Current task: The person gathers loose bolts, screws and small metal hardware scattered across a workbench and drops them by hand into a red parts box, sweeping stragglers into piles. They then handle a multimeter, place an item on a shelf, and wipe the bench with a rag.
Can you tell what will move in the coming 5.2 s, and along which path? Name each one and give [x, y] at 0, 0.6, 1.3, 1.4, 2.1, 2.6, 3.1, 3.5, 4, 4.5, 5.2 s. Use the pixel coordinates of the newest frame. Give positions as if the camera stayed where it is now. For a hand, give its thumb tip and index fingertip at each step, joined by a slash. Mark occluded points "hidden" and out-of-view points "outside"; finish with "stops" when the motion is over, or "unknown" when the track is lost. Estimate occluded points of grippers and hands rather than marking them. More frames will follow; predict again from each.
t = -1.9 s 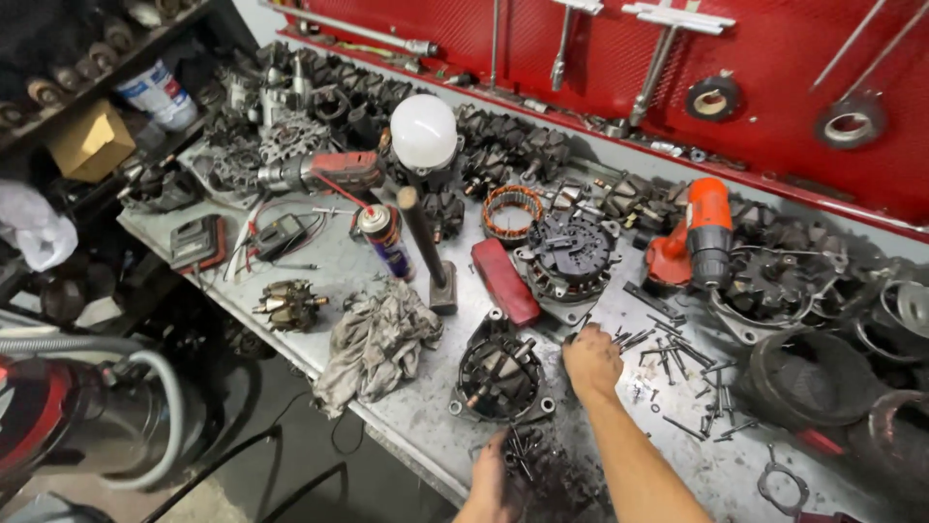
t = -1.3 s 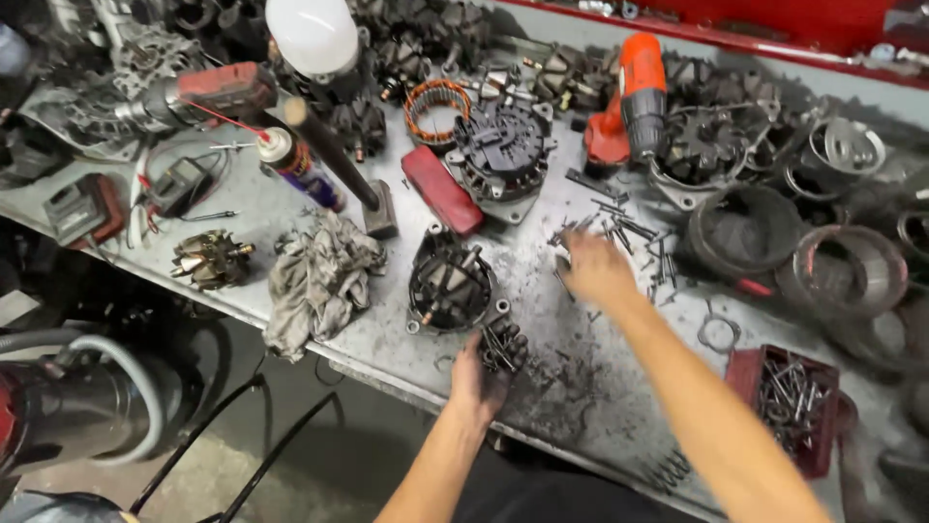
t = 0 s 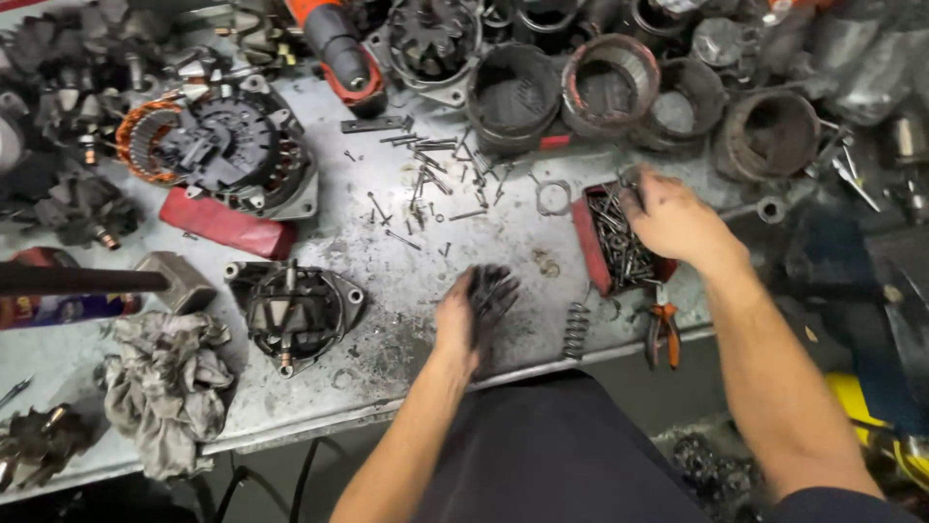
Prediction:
bunch of long steel bolts: [436, 171] [436, 171] [436, 171] [436, 171] [436, 171] [436, 171] [436, 171] [463, 162] [457, 159] [445, 169] [436, 166]
left hand: [472, 268]/[490, 266] [646, 179]/[652, 160] [654, 188]/[663, 148] [648, 202]/[657, 173] [650, 216]/[652, 178] [486, 213]/[469, 189] [448, 209]/[415, 186] [464, 166]/[434, 139] [457, 162]/[436, 147] [442, 164]/[424, 153] [432, 159]/[418, 154]
right hand: [618, 200]/[635, 180] [658, 213]/[683, 196] [618, 263]/[645, 239] [618, 262]/[643, 238] [630, 258]/[656, 240] [546, 224]/[554, 201] [519, 182]/[513, 165] [523, 205]/[511, 179] [491, 199]/[478, 160] [475, 199]/[469, 174] [484, 192]/[484, 161]

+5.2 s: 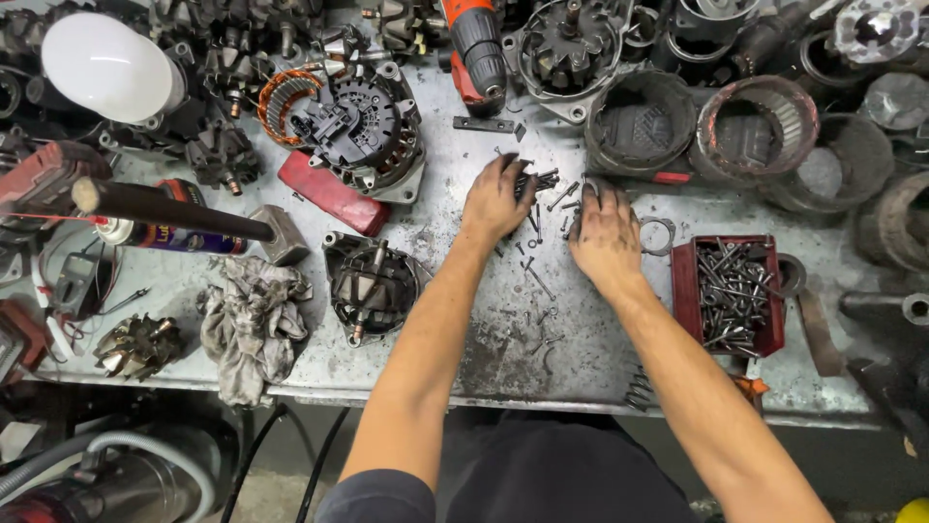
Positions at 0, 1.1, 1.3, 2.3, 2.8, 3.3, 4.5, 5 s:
bunch of long steel bolts: [537, 185] [544, 195] [556, 210] [566, 269] [552, 267] [580, 266] [776, 256] hidden
left hand: [536, 178]/[521, 165] [548, 200]/[508, 169] [581, 218]/[553, 172] [535, 274]/[548, 251] [526, 264]/[535, 254] [573, 282]/[569, 246] [754, 252]/[765, 220] [758, 301]/[785, 227]
right hand: [579, 223]/[589, 191] [563, 226]/[572, 195] [562, 245]/[568, 218] [579, 274]/[575, 246] [582, 259]/[582, 248] [720, 268]/[725, 259] [771, 226]/[779, 213] [785, 231]/[792, 224]

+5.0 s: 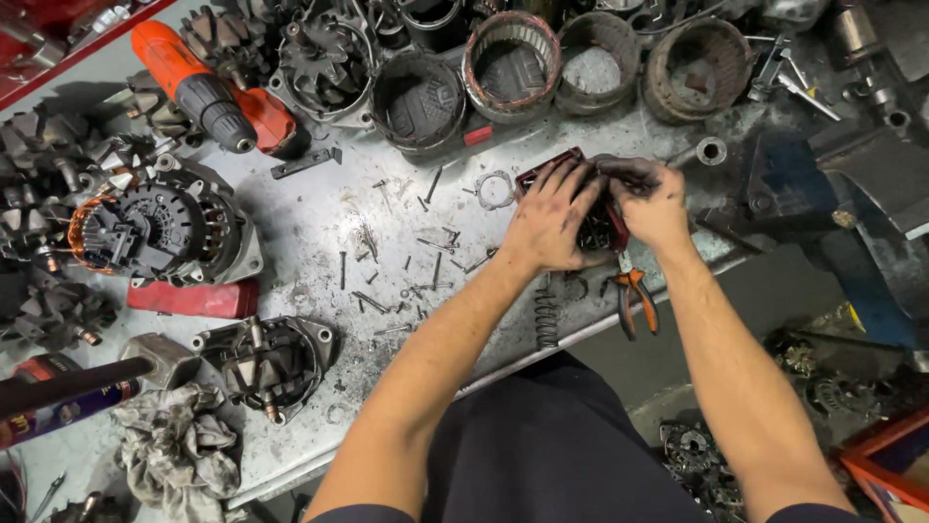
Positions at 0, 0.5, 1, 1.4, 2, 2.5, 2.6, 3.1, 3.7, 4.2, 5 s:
handful of bolts and screws: hidden hidden hidden hidden hidden [349, 321] [371, 322] [382, 337] [377, 342] [379, 347] [377, 355]
left hand: [610, 254]/[601, 178] [587, 241]/[589, 169] [591, 252]/[586, 166] [388, 245]/[381, 233] [388, 218]/[381, 214] [330, 315]/[338, 303] [338, 311]/[368, 295] [350, 324]/[369, 313] [345, 338]/[363, 321] [344, 342]/[362, 330] [347, 346]/[362, 337]
right hand: [606, 180]/[607, 172] [599, 213]/[597, 204] [600, 178]/[611, 158] [468, 241]/[462, 229] [451, 226]/[457, 212] [431, 220]/[447, 219] [412, 262]/[429, 249] [392, 282]/[383, 266] [367, 298]/[369, 286] [394, 299]/[403, 294] [370, 315]/[389, 295]

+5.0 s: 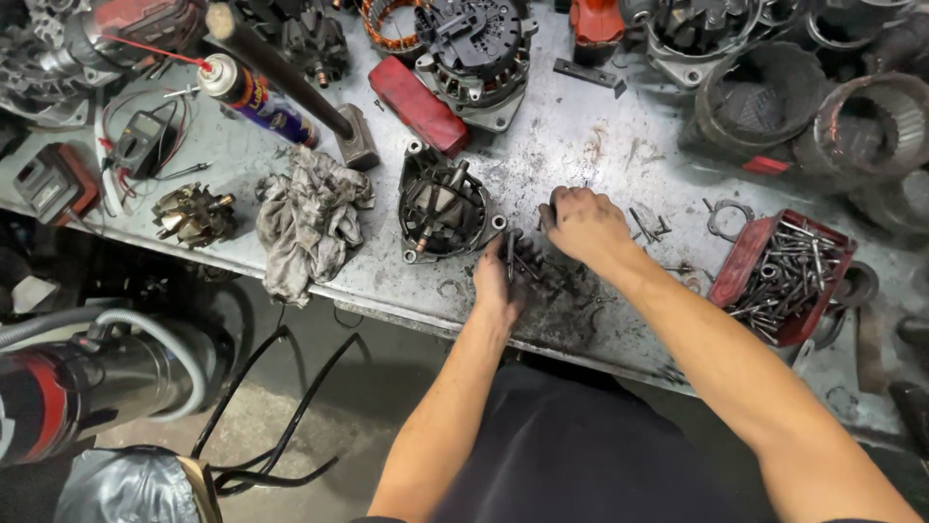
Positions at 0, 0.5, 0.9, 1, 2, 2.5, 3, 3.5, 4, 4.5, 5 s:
handful of bolts and screws: [518, 259] [521, 268] [512, 267] [518, 264] [777, 204] [793, 230] [799, 256] [817, 261] [741, 337] [721, 337] [771, 325]
left hand: [500, 234]/[512, 235] [500, 254]/[512, 253] [488, 253]/[506, 249] [497, 249]/[514, 244] [804, 211]/[782, 207] [808, 243]/[796, 232] [830, 263]/[817, 255] [829, 276]/[837, 259] [761, 357]/[755, 333] [738, 350]/[740, 339] [802, 321]/[788, 313]
right hand: [542, 220]/[560, 213] [543, 246]/[557, 239] [549, 267]/[563, 252] [548, 273]/[560, 262] [847, 278]/[872, 241] [901, 286]/outside [803, 341]/[817, 329] [819, 350]/[827, 339] [823, 361]/[832, 359] [844, 306]/[868, 296] [833, 334]/[836, 312]

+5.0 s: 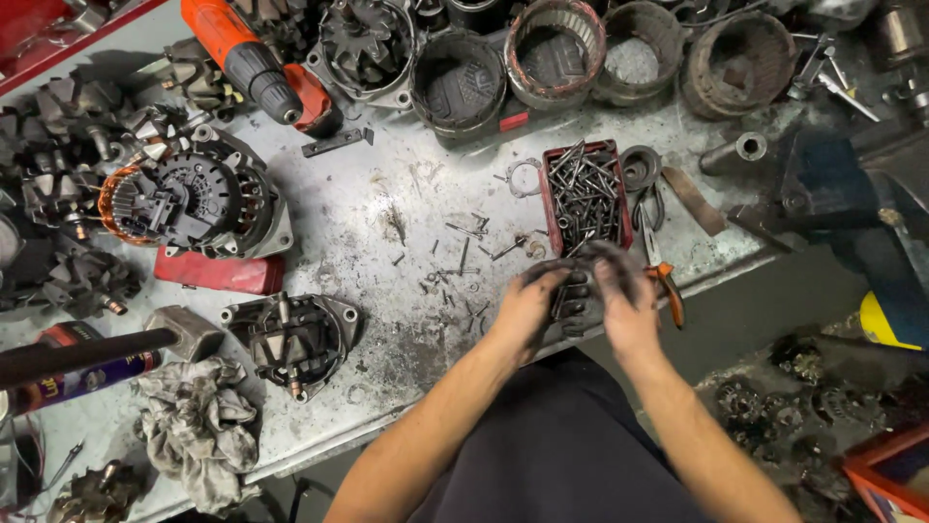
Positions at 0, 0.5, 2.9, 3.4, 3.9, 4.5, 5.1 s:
black plastic parts bin: hidden hidden hidden hidden hidden [446, 234] [400, 201]
handful of bolts and screws: [559, 283] [548, 321] hidden hidden hidden hidden hidden
left hand: [569, 270]/[570, 264] [564, 333]/[536, 294] unknown
right hand: [596, 266]/[591, 247] [566, 261]/[556, 275] unknown

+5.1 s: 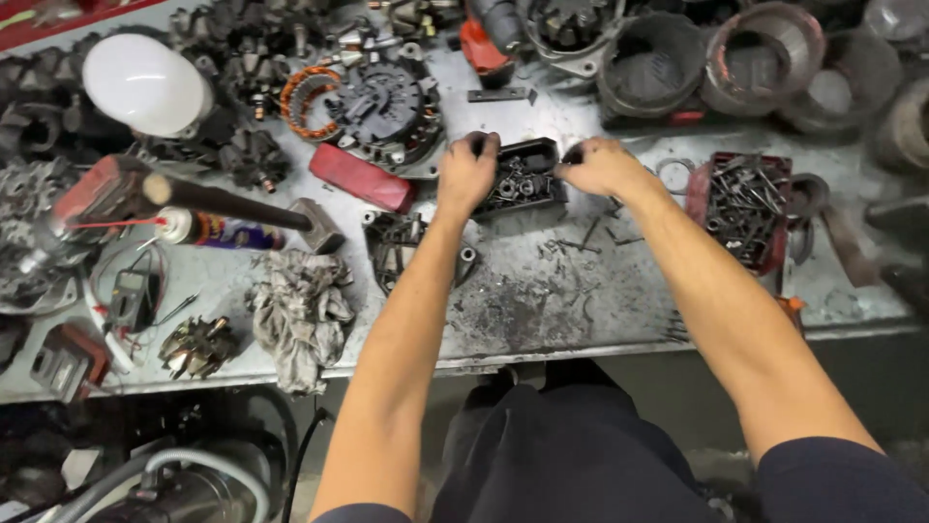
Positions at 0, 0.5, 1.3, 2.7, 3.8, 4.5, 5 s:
black plastic parts bin: [515, 180] [490, 174] stops
left hand: [499, 134]/[490, 138] [537, 252]/[527, 234] [531, 273]/[528, 255] [475, 204]/[483, 191] [501, 298]/[512, 286] [532, 289]/[525, 276] [528, 262]/[533, 261]
right hand: [555, 172]/[581, 163] [611, 215]/[601, 198] [566, 205]/[563, 196] [547, 212]/[558, 191] [578, 192]/[584, 175] [587, 273]/[583, 255] [546, 215]/[548, 196]

